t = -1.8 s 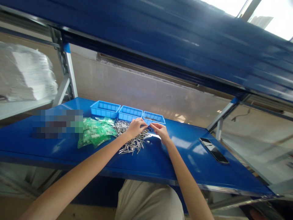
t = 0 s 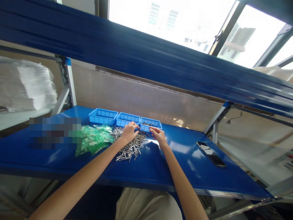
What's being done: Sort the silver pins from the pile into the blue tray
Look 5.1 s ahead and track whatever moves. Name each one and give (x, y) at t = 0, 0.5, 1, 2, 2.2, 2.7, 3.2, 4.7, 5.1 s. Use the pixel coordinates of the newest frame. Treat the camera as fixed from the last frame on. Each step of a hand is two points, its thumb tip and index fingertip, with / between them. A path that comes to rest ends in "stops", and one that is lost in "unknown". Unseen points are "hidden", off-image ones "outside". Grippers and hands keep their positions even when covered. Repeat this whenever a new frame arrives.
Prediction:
left hand: (139, 130)/(140, 130) (141, 134)/(142, 134) (143, 138)/(143, 138) (145, 131)/(143, 131) (145, 133)/(144, 134) (139, 126)/(140, 124) (140, 125)/(140, 124) (143, 134)/(142, 133) (145, 134)/(143, 135)
right hand: (150, 129)/(149, 128) (150, 127)/(148, 124) (149, 135)/(149, 136) (146, 132)/(145, 134) (148, 130)/(146, 132) (150, 129)/(149, 129) (146, 130)/(147, 123) (146, 132)/(145, 132) (146, 131)/(145, 130)

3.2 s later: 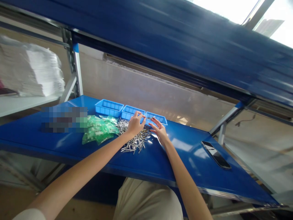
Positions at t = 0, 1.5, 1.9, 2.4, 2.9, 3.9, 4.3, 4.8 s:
silver pin: hidden (149, 127) (150, 125) (151, 124) (157, 121) hidden hidden hidden
left hand: (146, 119)/(145, 118) (148, 128)/(147, 127) (150, 128)/(148, 129) (150, 127)/(147, 128) (150, 134)/(149, 135) (147, 129)/(146, 131) (148, 129)/(146, 131) (149, 129)/(148, 129)
right hand: (152, 124)/(152, 117) (151, 126)/(150, 127) (151, 125)/(150, 124) (152, 124)/(150, 124) (159, 121)/(157, 120) (151, 134)/(150, 134) (150, 133)/(150, 133) (151, 129)/(150, 129)

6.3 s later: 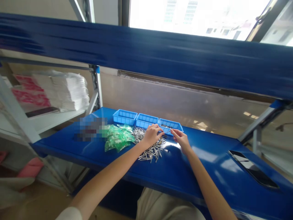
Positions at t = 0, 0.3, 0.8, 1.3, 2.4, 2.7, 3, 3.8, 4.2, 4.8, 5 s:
silver pin: hidden hidden hidden hidden hidden (163, 138) (164, 136) (165, 133) (165, 133) (169, 134) (171, 130)
left hand: (164, 133)/(163, 133) (166, 134)/(164, 134) (165, 135)/(164, 135) (163, 138)/(162, 138) (162, 141)/(162, 139) (161, 139)/(162, 138) (164, 138)/(164, 135) (164, 134)/(164, 134) (163, 133)/(161, 132) (160, 130)/(156, 133) (159, 130)/(156, 133)
right hand: (171, 131)/(170, 130) (169, 132)/(167, 131) (167, 133)/(166, 133) (170, 132)/(169, 133) (164, 141)/(164, 139) (165, 140)/(165, 141) (167, 136)/(165, 137) (167, 134)/(166, 134) (167, 135)/(166, 135) (170, 133)/(168, 133) (173, 129)/(171, 128)

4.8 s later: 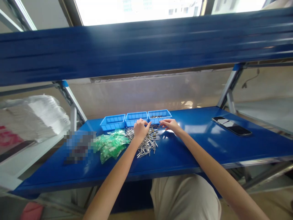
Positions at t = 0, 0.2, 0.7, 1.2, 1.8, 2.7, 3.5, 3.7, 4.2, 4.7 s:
left hand: (151, 123)/(148, 127) (150, 123)/(148, 127) (155, 127)/(154, 125) (156, 131)/(155, 130) (154, 129)/(155, 127) (155, 124)/(154, 125) (153, 123)/(154, 126) (154, 124)/(154, 127) (153, 127)/(152, 128) (154, 128)/(152, 128)
right hand: (160, 122)/(160, 123) (162, 118)/(160, 117) (157, 129)/(157, 125) (158, 129)/(156, 126) (159, 128)/(157, 127) (155, 126)/(154, 125) (156, 125)/(156, 126) (158, 122)/(157, 123) stops

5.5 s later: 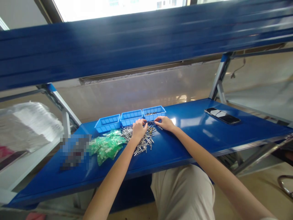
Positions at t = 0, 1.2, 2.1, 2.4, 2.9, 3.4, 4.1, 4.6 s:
silver pin: (154, 122) (150, 121) (150, 120) (152, 116) hidden hidden hidden hidden
right hand: (155, 122)/(155, 122) (152, 121)/(153, 121) (151, 120)/(151, 121) (153, 117)/(152, 116) (156, 113)/(154, 111) (152, 126)/(151, 123) (152, 127)/(152, 126) (153, 126)/(153, 125)

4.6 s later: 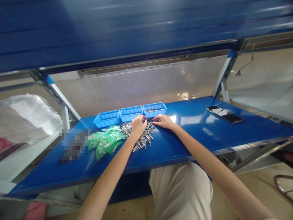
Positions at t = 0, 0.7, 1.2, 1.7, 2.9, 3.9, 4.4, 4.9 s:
left hand: (146, 120)/(146, 119) (146, 120)/(147, 119) (154, 119)/(152, 120) (149, 115)/(148, 117) (147, 121)/(147, 121) (149, 121)/(146, 124) (156, 131)/(152, 129) (155, 129)/(150, 129)
right hand: (153, 123)/(153, 122) (153, 122)/(153, 122) (152, 115)/(152, 115) (151, 117)/(151, 119) (153, 116)/(154, 118) (153, 127)/(152, 122) (154, 125)/(152, 123) (154, 124)/(152, 123)

